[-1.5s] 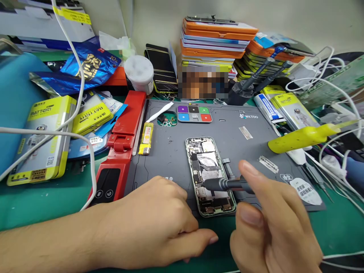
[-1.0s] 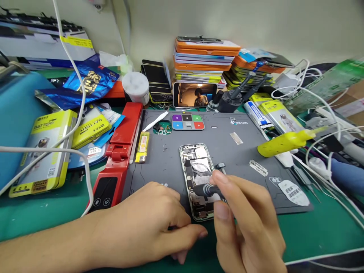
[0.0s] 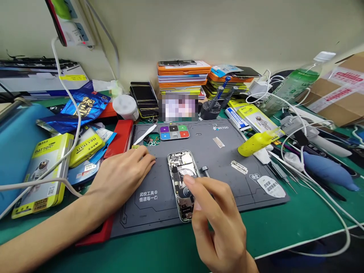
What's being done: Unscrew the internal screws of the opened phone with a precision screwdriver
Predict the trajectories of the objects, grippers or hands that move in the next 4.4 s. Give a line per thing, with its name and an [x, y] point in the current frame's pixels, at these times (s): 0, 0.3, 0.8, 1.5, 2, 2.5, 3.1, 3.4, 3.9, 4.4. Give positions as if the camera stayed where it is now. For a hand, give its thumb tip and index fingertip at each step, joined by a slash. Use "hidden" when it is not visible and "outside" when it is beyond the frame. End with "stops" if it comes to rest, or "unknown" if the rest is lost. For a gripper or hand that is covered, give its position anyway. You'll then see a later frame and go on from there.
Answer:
gray precision screwdriver: [187, 193] [188, 192] [245, 202] [237, 199] [231, 195] [230, 192] [184, 182] [172, 170] [177, 165] [215, 176]
left hand: [148, 158]/[150, 160] [159, 166]/[157, 168] [178, 198]/[177, 204] [178, 208]/[181, 207] [174, 207]/[181, 208] [180, 209]/[183, 204] [180, 224]/[170, 238] [180, 224]/[171, 236] [180, 222]/[173, 237] [182, 199]/[184, 181]
right hand: [201, 202]/[188, 179] [200, 202]/[189, 178] [241, 206]/[309, 198] [231, 202]/[288, 189] [226, 199]/[274, 182] [221, 197]/[261, 181] [186, 185]/[172, 183] [177, 174]/[163, 176] [182, 169]/[172, 167] [236, 169]/[233, 150]

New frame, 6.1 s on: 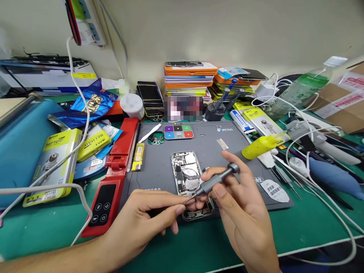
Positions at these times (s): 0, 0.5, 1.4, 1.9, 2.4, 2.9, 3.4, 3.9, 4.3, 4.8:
gray precision screwdriver: [212, 184] [211, 184] [212, 189] [214, 190] [213, 189] [211, 188] [211, 188] [210, 188] [210, 189] [227, 184]
left hand: [185, 207]/[196, 197] [185, 209]/[197, 199] [188, 213]/[200, 209] [189, 216]/[202, 216] [189, 217]/[204, 217] [190, 216]/[204, 214] [190, 216]/[207, 212] [190, 218]/[204, 212] [189, 220]/[205, 213] [182, 199]/[198, 201]
right hand: [219, 180]/[223, 154] [218, 179]/[221, 154] [212, 179]/[220, 158] [210, 179]/[220, 161] [223, 177]/[220, 155] [223, 176]/[219, 156] [222, 175]/[218, 155] [222, 176]/[217, 155] [220, 176]/[216, 155] [238, 174]/[237, 149]

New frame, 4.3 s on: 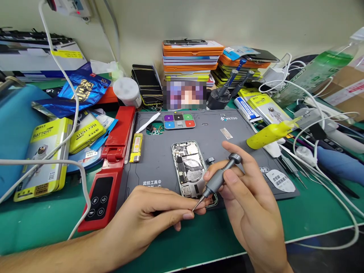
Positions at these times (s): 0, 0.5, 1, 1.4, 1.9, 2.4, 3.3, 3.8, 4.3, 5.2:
gray precision screwdriver: [216, 181] [235, 176] [219, 200] [213, 196] [209, 195] [207, 194] [208, 195] [206, 194] [208, 200] [207, 200]
left hand: [193, 213]/[211, 207] [186, 191]/[202, 194] [176, 182]/[174, 213] [181, 185]/[179, 213] [180, 187]/[178, 211] unknown
right hand: [229, 167]/[223, 144] [250, 165]/[248, 137] [217, 196]/[236, 178] [207, 201]/[222, 180] [205, 203]/[215, 183] [224, 217]/[225, 181] [225, 208]/[224, 180] [227, 204]/[219, 181] [229, 208]/[221, 188] [224, 207]/[211, 189]

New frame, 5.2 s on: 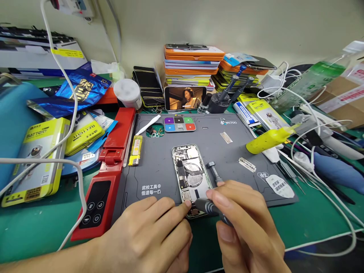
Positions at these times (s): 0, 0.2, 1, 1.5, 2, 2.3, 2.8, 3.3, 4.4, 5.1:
gray precision screwdriver: [210, 207] [210, 207] [210, 205] [226, 204] [230, 194] [223, 193] [224, 191] stops
left hand: [182, 225]/[184, 230] [183, 225]/[185, 229] [188, 226]/[192, 223] [186, 203]/[189, 230] [197, 216]/[200, 227] [196, 218]/[197, 229] [193, 214]/[197, 228] [191, 208]/[200, 221] [191, 214]/[206, 225] [193, 218]/[207, 225]
right hand: [226, 214]/[215, 196] [225, 214]/[213, 196] [215, 209]/[222, 191] [215, 202]/[242, 181] [232, 193]/[250, 157] [226, 192]/[239, 157] [229, 188]/[242, 157] [232, 187]/[246, 157] [235, 187]/[245, 157] [233, 187]/[240, 157]

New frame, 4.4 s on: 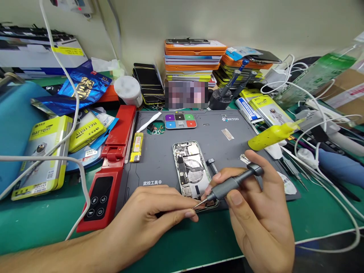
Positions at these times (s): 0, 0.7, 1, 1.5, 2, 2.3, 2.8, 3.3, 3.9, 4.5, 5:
gray precision screwdriver: [227, 186] [225, 187] [225, 187] [223, 189] [223, 190] [224, 189] [228, 195] [207, 193] [196, 198] [199, 199] [200, 201]
left hand: [191, 208]/[206, 219] [193, 213]/[207, 219] [193, 214]/[208, 220] [193, 218]/[212, 219] [195, 220]/[214, 221] [197, 223]/[209, 224] [196, 249]/[204, 244] [195, 256]/[198, 256] [197, 254]/[199, 255] outside/[204, 244] outside/[189, 251]
right hand: [235, 183]/[246, 152] [233, 183]/[241, 152] [233, 183]/[240, 153] [233, 182]/[237, 151] [231, 184]/[236, 151] [235, 185]/[238, 151] [211, 194]/[249, 174] [199, 198]/[214, 176] [219, 225]/[209, 189] [210, 208]/[210, 188] [209, 207]/[199, 189]

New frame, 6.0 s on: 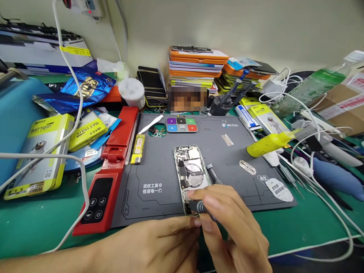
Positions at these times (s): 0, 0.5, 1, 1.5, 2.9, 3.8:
gray precision screwdriver: [202, 207] [203, 203] [204, 202] [280, 177] [262, 180] [262, 181]
opened phone: [193, 180] [193, 180] [193, 180] [193, 180] [197, 180] [192, 172]
left hand: [204, 272]/[197, 249] outside/[197, 247] [204, 272]/[200, 247] [200, 248]/[214, 226] [207, 237]/[219, 222] [196, 220]/[208, 209]
right hand: [209, 213]/[205, 197] [209, 207]/[215, 185] [207, 207]/[211, 189] [275, 177]/[340, 152] [251, 180]/[252, 171] [259, 183]/[265, 163]

